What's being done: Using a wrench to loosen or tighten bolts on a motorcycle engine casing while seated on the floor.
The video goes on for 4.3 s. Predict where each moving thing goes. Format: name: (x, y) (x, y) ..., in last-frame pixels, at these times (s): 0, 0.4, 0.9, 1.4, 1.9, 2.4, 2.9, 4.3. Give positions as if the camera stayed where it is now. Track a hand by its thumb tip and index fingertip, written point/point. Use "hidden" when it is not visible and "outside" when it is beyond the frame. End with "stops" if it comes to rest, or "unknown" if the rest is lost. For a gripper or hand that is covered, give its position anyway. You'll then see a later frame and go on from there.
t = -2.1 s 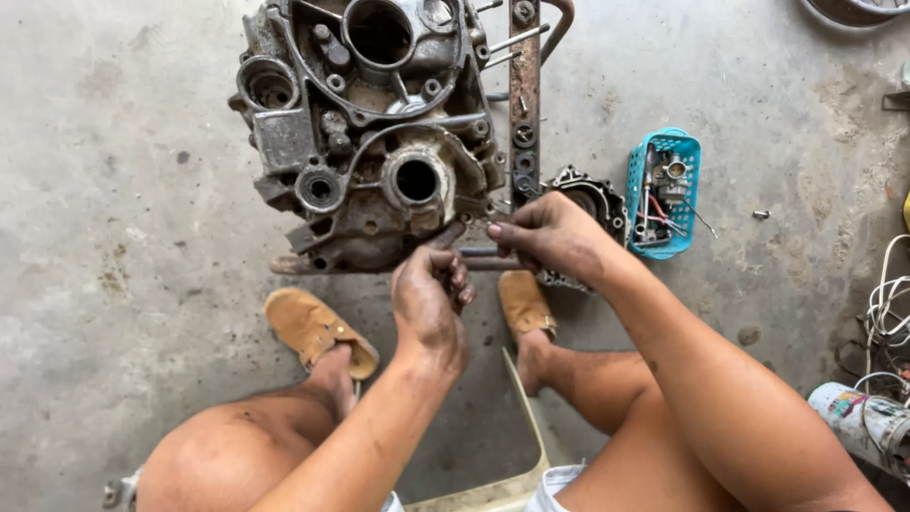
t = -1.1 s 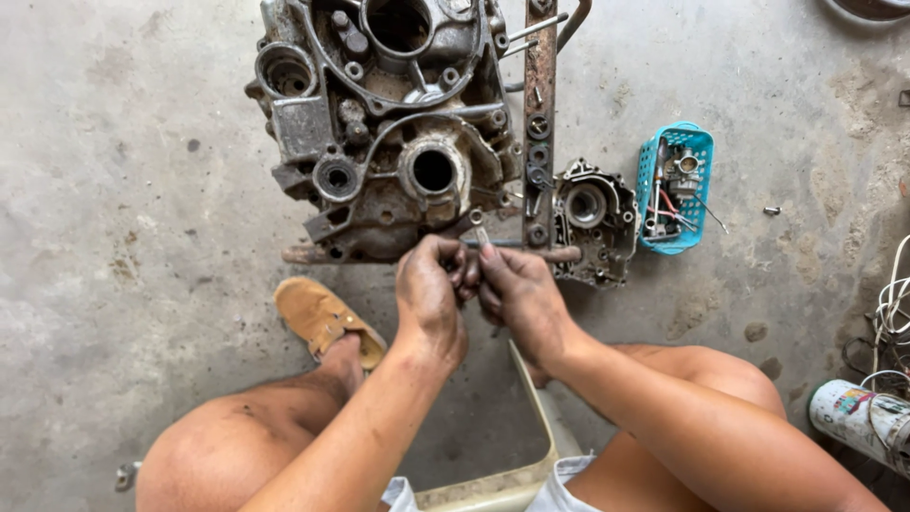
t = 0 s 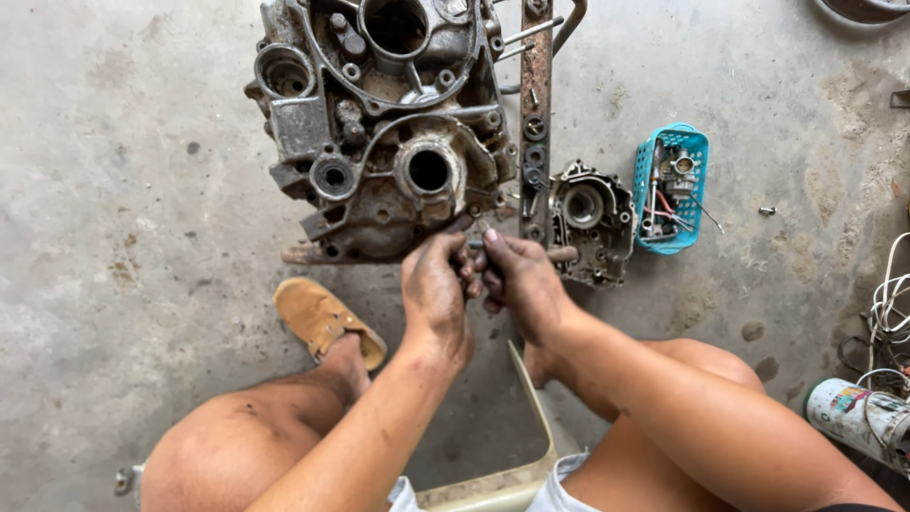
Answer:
L-shaped socket wrench: (486, 233) (480, 235) (479, 234) (487, 225) (490, 222) (497, 215) (496, 209) (488, 229)
left hand: (459, 233)/(464, 256) (452, 234)/(459, 261) (444, 229)/(448, 254) (379, 182)/(460, 214) (360, 226)/(458, 216) (374, 203)/(463, 218) (462, 226)/(456, 210) (463, 221)/(466, 197)
right hand: (487, 226)/(475, 265) (484, 237)/(467, 268) (476, 236)/(476, 272) (497, 234)/(496, 243) (501, 232)/(494, 235) (505, 228)/(502, 236) (503, 222)/(499, 236) (479, 231)/(479, 259)

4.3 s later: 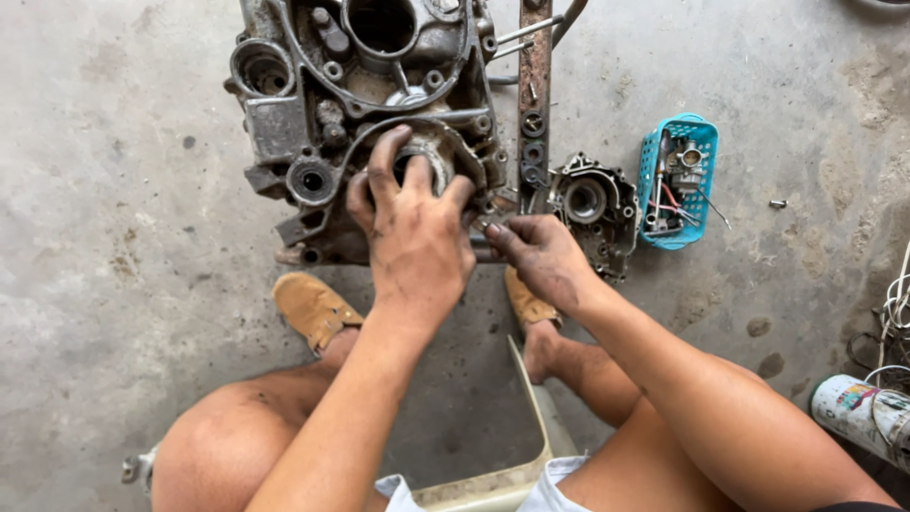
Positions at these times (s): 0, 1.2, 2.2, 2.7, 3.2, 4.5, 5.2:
L-shaped socket wrench: (488, 228) (480, 247) (477, 248) (479, 233) (483, 225) (479, 229) (474, 237)
left hand: (462, 221)/(465, 197) (465, 221)/(464, 203) (455, 238)/(468, 200) (456, 223)/(461, 199) (448, 224)/(456, 203) stops
right hand: (479, 230)/(479, 258) (482, 238)/(468, 277) (476, 255)/(466, 286) (474, 235)/(474, 253) (485, 238)/(487, 255) (486, 240)/(488, 260) (475, 241)/(468, 261)

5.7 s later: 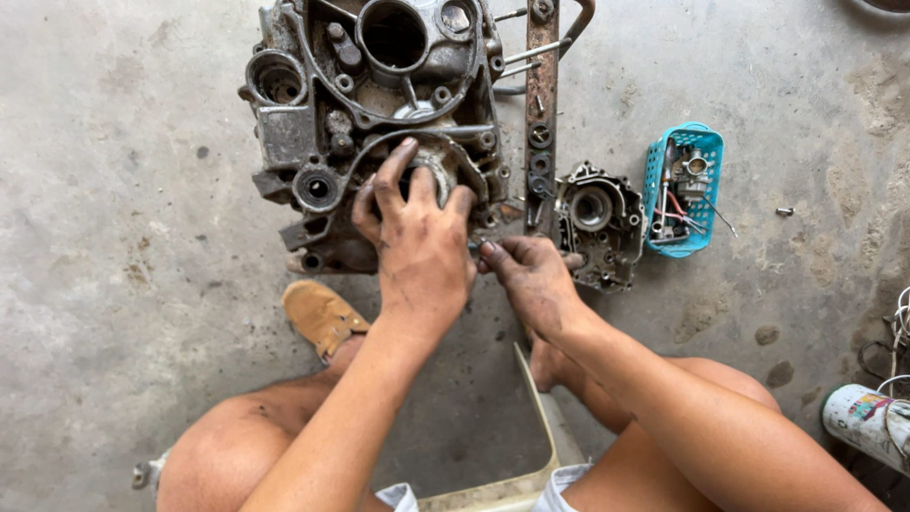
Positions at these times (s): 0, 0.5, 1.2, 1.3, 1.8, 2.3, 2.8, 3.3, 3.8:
L-shaped socket wrench: (482, 246) (483, 248) (484, 250) (484, 250) (502, 231) stops
left hand: (472, 240)/(463, 208) (470, 242)/(466, 209) (469, 239)/(470, 212) (470, 242)/(470, 211) (466, 233)/(479, 206) (471, 227)/(478, 206) (460, 223)/(474, 209) (461, 227)/(470, 212) (454, 214)/(464, 212)
right hand: (489, 241)/(477, 263) (484, 246)/(475, 271) (486, 251)/(476, 278) (486, 252)/(476, 279) (508, 245)/(508, 270) (501, 245)/(505, 270) (500, 244)/(504, 242) (500, 241)/(509, 264) (502, 243)/(520, 245)

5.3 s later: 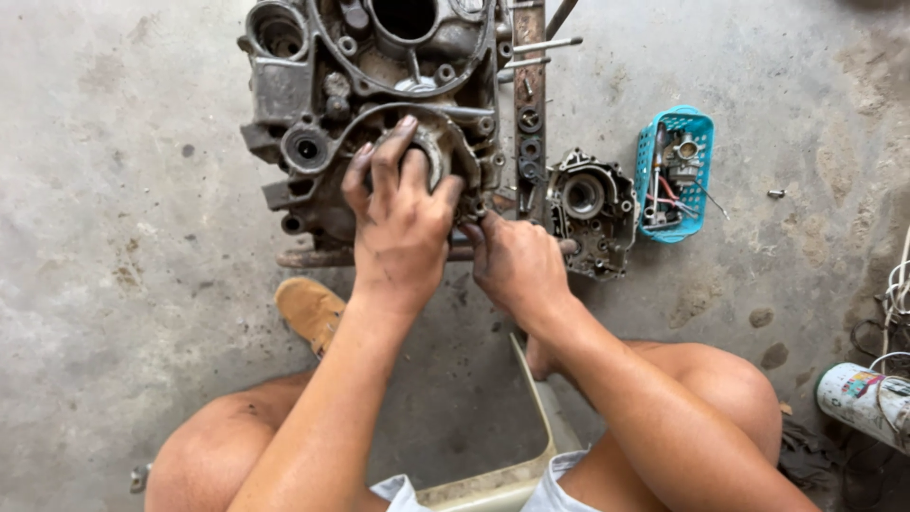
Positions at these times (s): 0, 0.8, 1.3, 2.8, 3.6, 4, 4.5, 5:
grey metal engine casing: (377, 102) (392, 110) (399, 140) (403, 154) (394, 142) stops
L-shaped socket wrench: (475, 222) (472, 248) (538, 128) (568, 109) (531, 216) (534, 220) (539, 225) (543, 230)
left hand: (441, 183)/(449, 194) (454, 221)/(466, 204) (468, 268)/(459, 252) (438, 156)/(389, 97) (526, 169)/(512, 144) (555, 179)/(559, 147) (537, 174)/(548, 144) (536, 177)/(543, 149)
right hand: (476, 235)/(489, 239) (466, 266)/(490, 278) (507, 124)/(516, 127) (548, 111)/(543, 113) (527, 237)/(535, 232) (549, 239)/(546, 231) (532, 241)/(533, 233) (537, 245)/(547, 232)

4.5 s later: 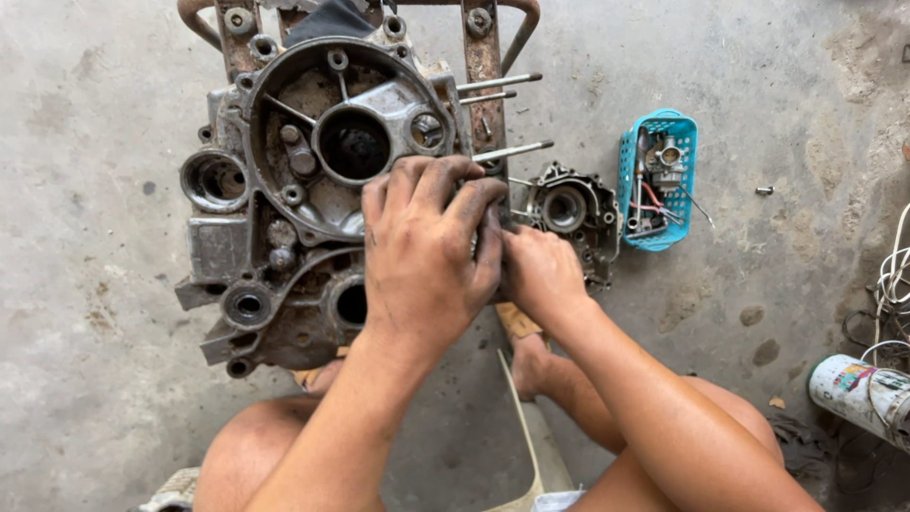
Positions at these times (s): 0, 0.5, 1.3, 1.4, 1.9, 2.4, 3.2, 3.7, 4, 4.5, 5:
grey metal engine casing: (338, 199) (338, 198) (354, 182) (358, 182) (375, 202) (381, 204) (375, 204) (369, 205) (381, 201) (367, 204) (369, 208)
L-shaped socket wrench: (507, 248) (511, 255) (546, 127) (557, 141) (524, 167) hidden hidden hidden hidden hidden hidden
long steel bolt: hidden hidden hidden (409, 193) (294, 278) (311, 248) (339, 233) (293, 234) (253, 239) (270, 213) (301, 228)
left hand: (488, 218)/(497, 187) (487, 221)/(493, 193) (450, 192)/(437, 183) (421, 206)/(401, 190) (289, 197)/(300, 220) (294, 210)/(302, 192) (302, 213)/(293, 216) (259, 237)/(272, 191) (242, 220)/(265, 178) (259, 199)/(233, 164) (283, 224)/(271, 191)
right hand: (503, 261)/(505, 252) (505, 271)/(516, 256) (522, 145)/(515, 161) (534, 146)/(518, 165) (462, 164)/(494, 170) (449, 182)/(476, 161) (443, 187)/(463, 160) (465, 188)/(467, 160) (467, 186)/(471, 160) (469, 174)/(466, 149) (469, 172)/(464, 148)

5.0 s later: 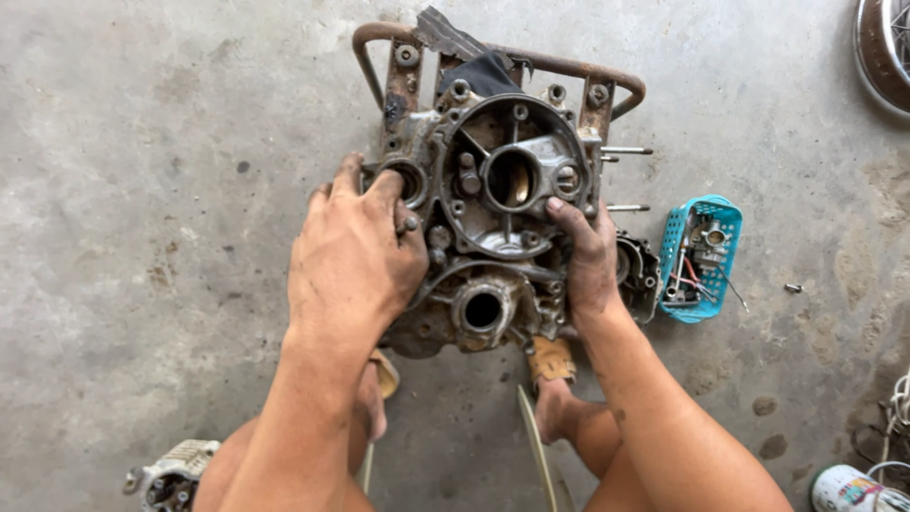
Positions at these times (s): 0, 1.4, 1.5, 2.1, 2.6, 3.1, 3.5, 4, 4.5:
grey metal engine casing: (481, 222) (484, 219) (484, 220) (461, 239) (455, 242) (461, 237) (450, 231) (453, 241) (441, 241)
L-shaped socket wrench: hidden hidden hidden hidden (620, 157) (618, 296) (583, 317) (493, 346) (501, 283)
long steel bolt: (408, 226) (338, 202) (336, 196) (363, 354) (411, 301) hidden hidden hidden hidden
left hand: (396, 220)/(388, 189) (377, 169)/(397, 129) (374, 168)/(421, 133) (370, 313)/(380, 260) (427, 255)/(425, 215) (498, 229)/(472, 189) (498, 220)/(455, 190) (506, 215)/(450, 206) (501, 199)/(449, 220)
right hand: (560, 209)/(552, 187) (576, 203)/(576, 182) (576, 202)/(574, 177) (534, 173)/(512, 144) (585, 151)/(605, 172) (584, 286)/(588, 311) (535, 296)/(555, 319) (482, 319)/(505, 329) (487, 292)/(494, 273)

